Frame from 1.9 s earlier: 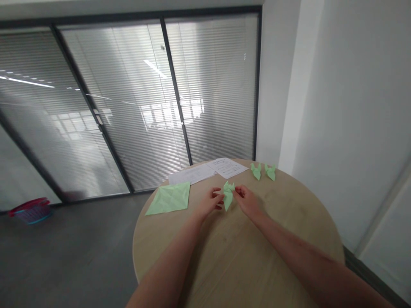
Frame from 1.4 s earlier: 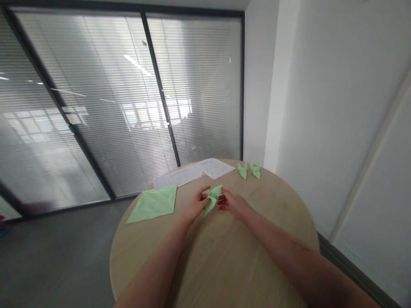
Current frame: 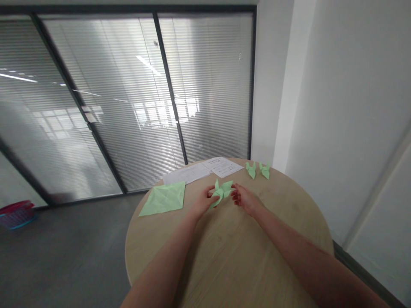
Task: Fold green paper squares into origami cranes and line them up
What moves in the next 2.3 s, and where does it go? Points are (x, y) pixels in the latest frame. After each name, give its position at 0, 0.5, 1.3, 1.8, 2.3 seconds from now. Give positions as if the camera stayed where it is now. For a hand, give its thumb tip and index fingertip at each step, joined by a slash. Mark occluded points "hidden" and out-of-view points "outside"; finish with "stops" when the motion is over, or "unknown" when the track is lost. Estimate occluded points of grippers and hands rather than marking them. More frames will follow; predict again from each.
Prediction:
green origami crane: (223, 192) (222, 194) (282, 176) (283, 183) (283, 183)
left hand: (221, 197)/(218, 188) (221, 193)/(218, 191) (224, 196)/(225, 194) (223, 198)/(225, 198) (217, 200)/(221, 199)
right hand: (235, 185)/(231, 188) (228, 191)/(230, 194) (290, 172)/(290, 172) (295, 176)/(295, 170) (284, 161)/(285, 151)

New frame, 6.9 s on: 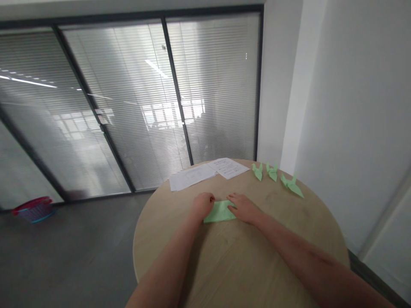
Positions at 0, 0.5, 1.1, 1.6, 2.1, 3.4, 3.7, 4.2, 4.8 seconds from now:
left hand: (213, 202)/(215, 203) (221, 204)/(222, 203) (223, 205)/(219, 196) (209, 200)/(204, 194) (207, 197)/(206, 199) (218, 208)/(216, 200) (214, 203)/(215, 201) (211, 200)/(213, 199) (216, 197)/(217, 194)
right hand: (228, 207)/(225, 199) (226, 208)/(225, 199) (229, 205)/(228, 197) (239, 199)/(239, 192) (243, 193)/(242, 196) (234, 203)/(236, 197) (234, 202)/(236, 197) (235, 197)/(236, 195) (234, 194)/(237, 196)

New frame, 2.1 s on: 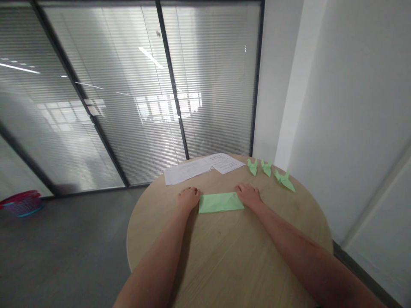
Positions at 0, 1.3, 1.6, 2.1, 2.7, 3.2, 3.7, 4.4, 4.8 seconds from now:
green paper square: (221, 202) (220, 203) (219, 204) (219, 201) (220, 200) (220, 200) (218, 204) (214, 210) (215, 211)
left hand: (201, 191)/(201, 193) (213, 202)/(210, 195) (209, 198)/(210, 196) (205, 194)/(207, 194) (211, 191)/(212, 188) (212, 192)/(214, 189) (214, 193)/(215, 191) (212, 200)/(214, 200) (210, 200)/(214, 199)
right hand: (237, 187)/(236, 190) (228, 197)/(230, 192) (228, 196)/(230, 192) (229, 192)/(230, 190) (229, 189)/(231, 191) (229, 189)/(228, 189) (229, 190)/(228, 189) (229, 199)/(225, 199) (226, 193)/(223, 197)

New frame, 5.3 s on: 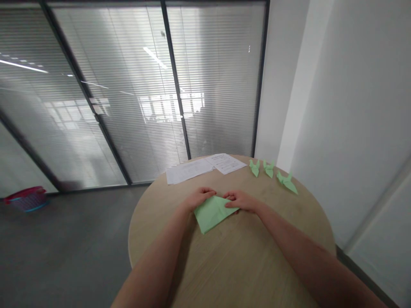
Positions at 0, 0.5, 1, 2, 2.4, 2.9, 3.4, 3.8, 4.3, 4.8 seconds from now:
green paper square: (214, 211) (210, 207) (212, 197) (214, 186) (213, 181) (219, 188) (218, 191) (214, 197) stops
left hand: (215, 194)/(216, 196) (211, 193)/(208, 197) (204, 186)/(203, 191) (213, 183)/(214, 192) (212, 187)/(212, 188) (212, 195)/(214, 192) (213, 184)/(215, 190) (212, 185)/(213, 192) (213, 187)/(211, 194) (212, 184)/(209, 193)
right hand: (223, 208)/(221, 201) (224, 194)/(228, 200) (232, 183)/(233, 190) (216, 200)/(213, 202) (217, 199)/(215, 200) (229, 185)/(231, 176) (227, 190)/(224, 183) (231, 197)/(220, 192) (229, 198)/(218, 196) (223, 194)/(222, 199)

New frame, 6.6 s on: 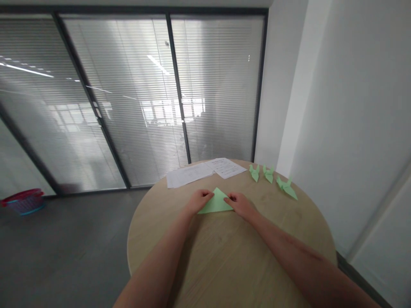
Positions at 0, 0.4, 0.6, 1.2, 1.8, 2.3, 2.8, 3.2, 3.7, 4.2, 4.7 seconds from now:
green paper square: (217, 203) (220, 208) (225, 212) (236, 197) (236, 198) (236, 202) (234, 203) (234, 203) (228, 202) (223, 198) (224, 198)
left hand: (215, 194)/(213, 202) (219, 198)/(216, 204) (222, 202)/(218, 208) (216, 201)/(214, 205) (220, 199)/(224, 193) (223, 203)/(231, 193) (222, 204)/(230, 195) stops
right hand: (224, 199)/(227, 205) (225, 199)/(221, 198) (226, 196)/(223, 197) (239, 185)/(237, 186) (240, 187)/(239, 187) (236, 190)/(235, 189) (235, 192)/(234, 190) (234, 193)/(234, 190) (232, 188)/(227, 191) (224, 199)/(221, 187) (223, 200)/(221, 186)

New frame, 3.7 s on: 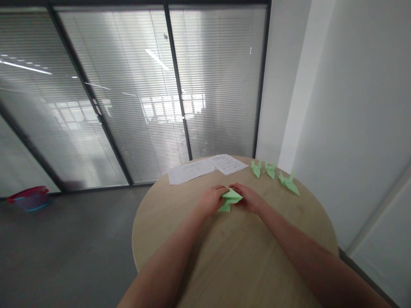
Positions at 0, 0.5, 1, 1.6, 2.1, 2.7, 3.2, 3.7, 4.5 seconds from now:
green paper square: (230, 198) (224, 194) (225, 195) (226, 197) (226, 199) (223, 195) (227, 189) (226, 193) (229, 190)
right hand: (234, 185)/(229, 187) (225, 195)/(223, 183) (224, 196)/(223, 183) (233, 194)/(226, 188) (235, 197)/(226, 193) (228, 191)/(227, 189) (237, 184)/(232, 185) (235, 185)/(230, 188) (238, 184)/(233, 186)

